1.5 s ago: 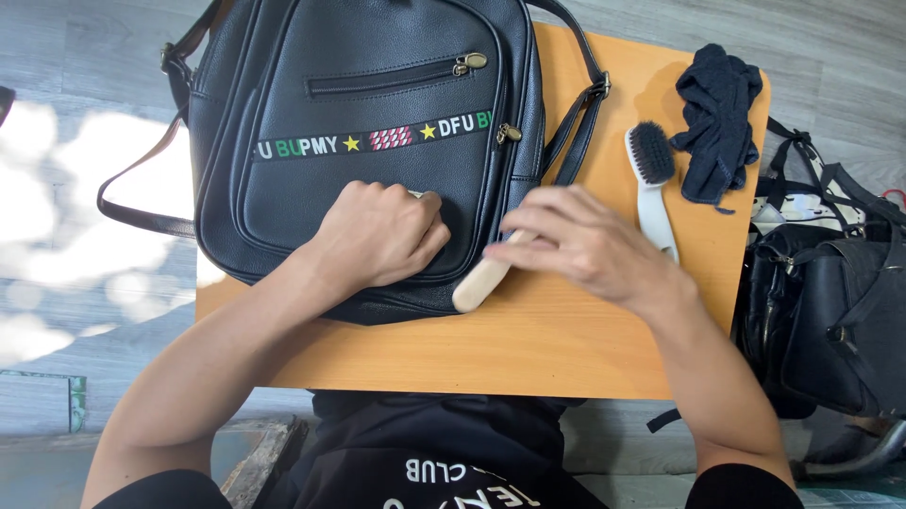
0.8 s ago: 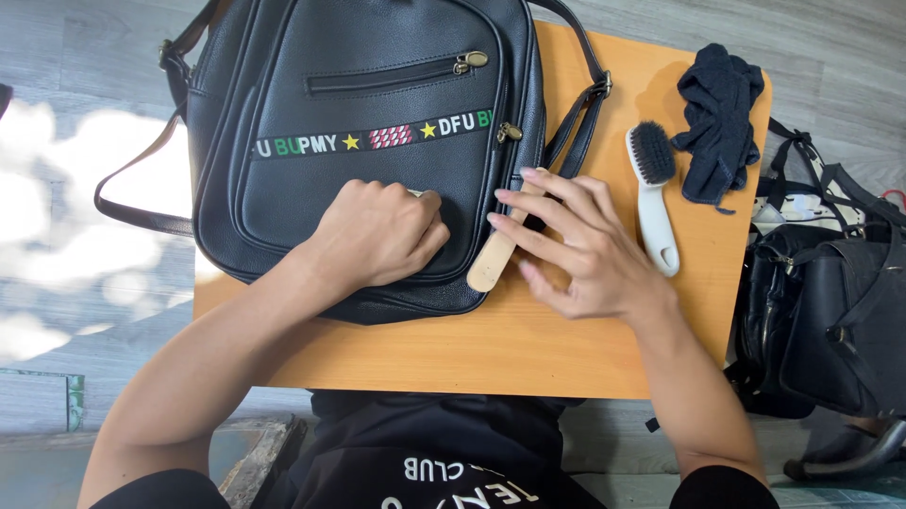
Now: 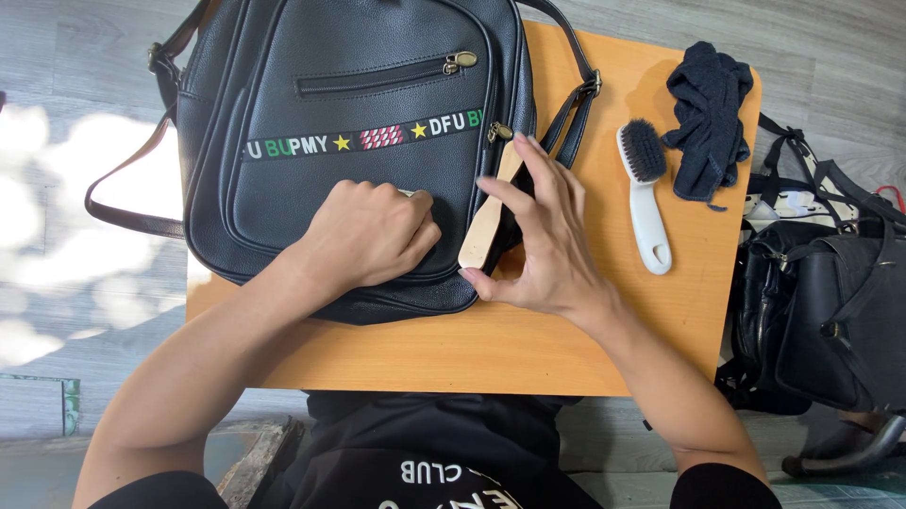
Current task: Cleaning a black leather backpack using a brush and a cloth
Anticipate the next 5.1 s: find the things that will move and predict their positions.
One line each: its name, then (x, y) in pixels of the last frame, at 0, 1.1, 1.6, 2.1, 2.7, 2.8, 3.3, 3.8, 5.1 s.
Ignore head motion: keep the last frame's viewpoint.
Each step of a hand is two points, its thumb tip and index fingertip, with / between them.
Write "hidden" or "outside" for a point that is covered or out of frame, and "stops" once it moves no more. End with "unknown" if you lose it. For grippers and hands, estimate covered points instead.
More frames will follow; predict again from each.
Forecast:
wooden brush: (491, 204) (486, 238) (484, 230) (501, 193) (494, 211) (509, 183) (483, 232) (517, 192) (526, 171)
right hand: (459, 277)/(481, 187) (443, 315)/(478, 235) (443, 305)/(471, 226) (459, 266)/(493, 187) (456, 281)/(484, 199) (468, 257)/(500, 175) (458, 308)/(474, 224) (479, 262)/(508, 183) (483, 246)/(516, 164)

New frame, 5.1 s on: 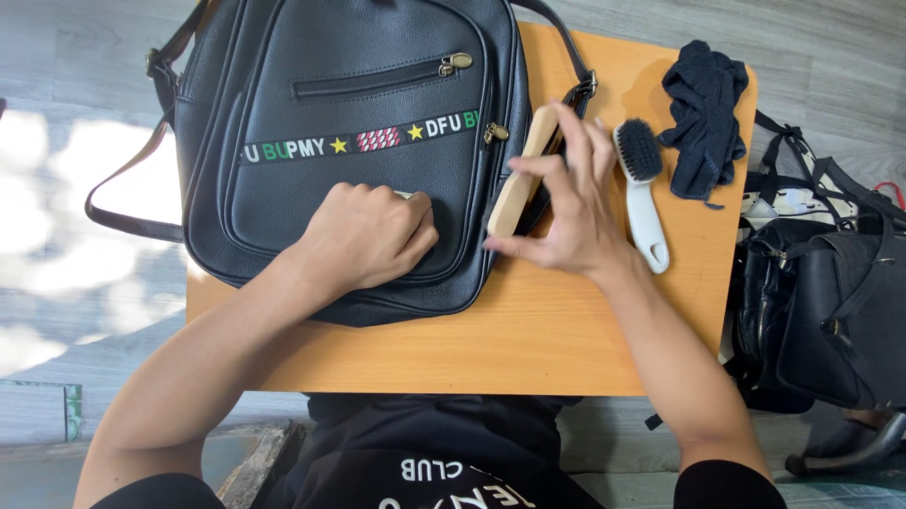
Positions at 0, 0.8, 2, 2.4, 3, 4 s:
wooden brush: (522, 171) (535, 197) (512, 219) (539, 183) (490, 240) (496, 225)
black leather backpack: (357, 141) (362, 138) hidden hidden (387, 131) (388, 132)
left hand: (426, 215)/(406, 223) outside unknown
right hand: (480, 246)/(512, 165) (501, 274)/(528, 183) (469, 285)/(506, 201) (470, 262)/(521, 181) (452, 308)/(489, 222) (452, 297)/(486, 215)

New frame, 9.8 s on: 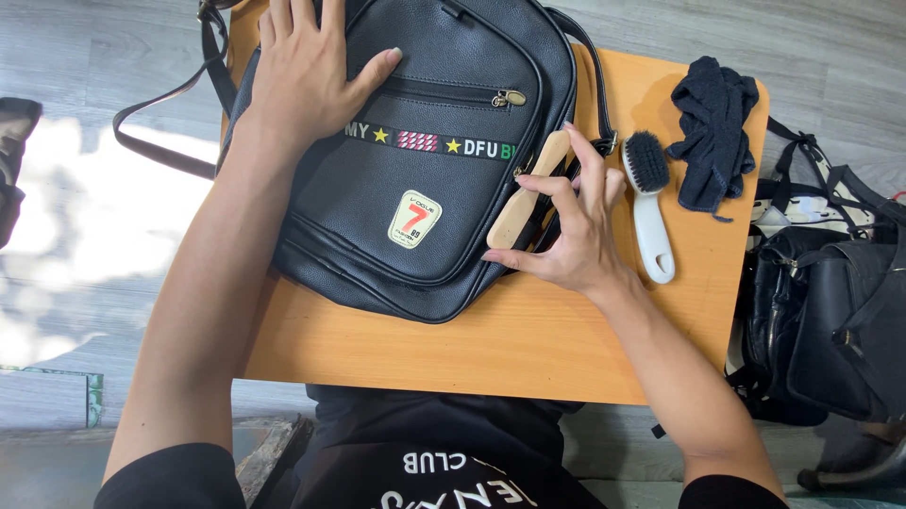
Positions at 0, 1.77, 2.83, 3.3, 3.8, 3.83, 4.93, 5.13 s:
wooden brush: (529, 189) (539, 190) (563, 179) (552, 190) (521, 222) (519, 223) (527, 216) (565, 182)
left hand: (397, 49)/outside (396, 52)/(339, 13) (395, 53)/(341, 12) unknown
right hand: (484, 259)/(522, 179) (485, 254)/(534, 179) (507, 256)/(547, 177) (503, 261)/(534, 180) (489, 287)/(506, 197) (486, 289)/(501, 202) (499, 290)/(511, 194) (515, 262)/(539, 166)

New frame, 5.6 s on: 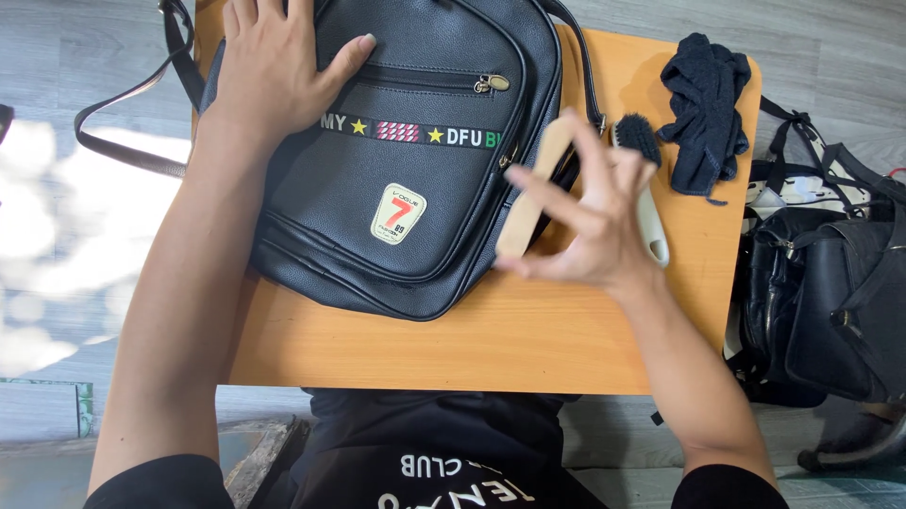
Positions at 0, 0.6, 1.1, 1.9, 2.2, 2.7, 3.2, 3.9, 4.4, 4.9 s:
wooden brush: (534, 189) (499, 217) (541, 171) (528, 187) (540, 177) (542, 178) (541, 190) (490, 225) (528, 181) (542, 162)
right hand: (493, 267)/(510, 165) (467, 286)/(483, 189) (494, 247)/(515, 155) (486, 266)/(501, 171) (489, 261)/(509, 161) (488, 259)/(510, 163) (491, 270)/(515, 168) (462, 294)/(475, 199) (479, 252)/(512, 159) (481, 236)/(518, 146)

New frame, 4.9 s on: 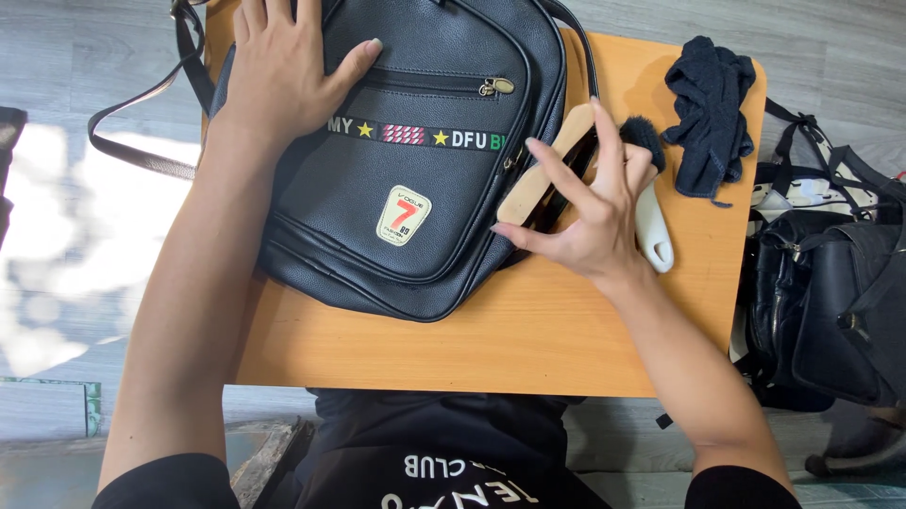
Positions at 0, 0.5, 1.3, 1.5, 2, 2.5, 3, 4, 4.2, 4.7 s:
wooden brush: (546, 164) (515, 191) (522, 185) (478, 238) (477, 241) (476, 242) (486, 224) (519, 188) (471, 244) (490, 222)
right hand: (485, 238)/(522, 148) (469, 270)/(491, 178) (477, 260)/(499, 169) (451, 311)/(458, 220) (450, 311)/(458, 219) (450, 313)/(455, 221) (456, 291)/(471, 200) (467, 262)/(497, 187) (444, 312)/(460, 232) (451, 292)/(475, 214)

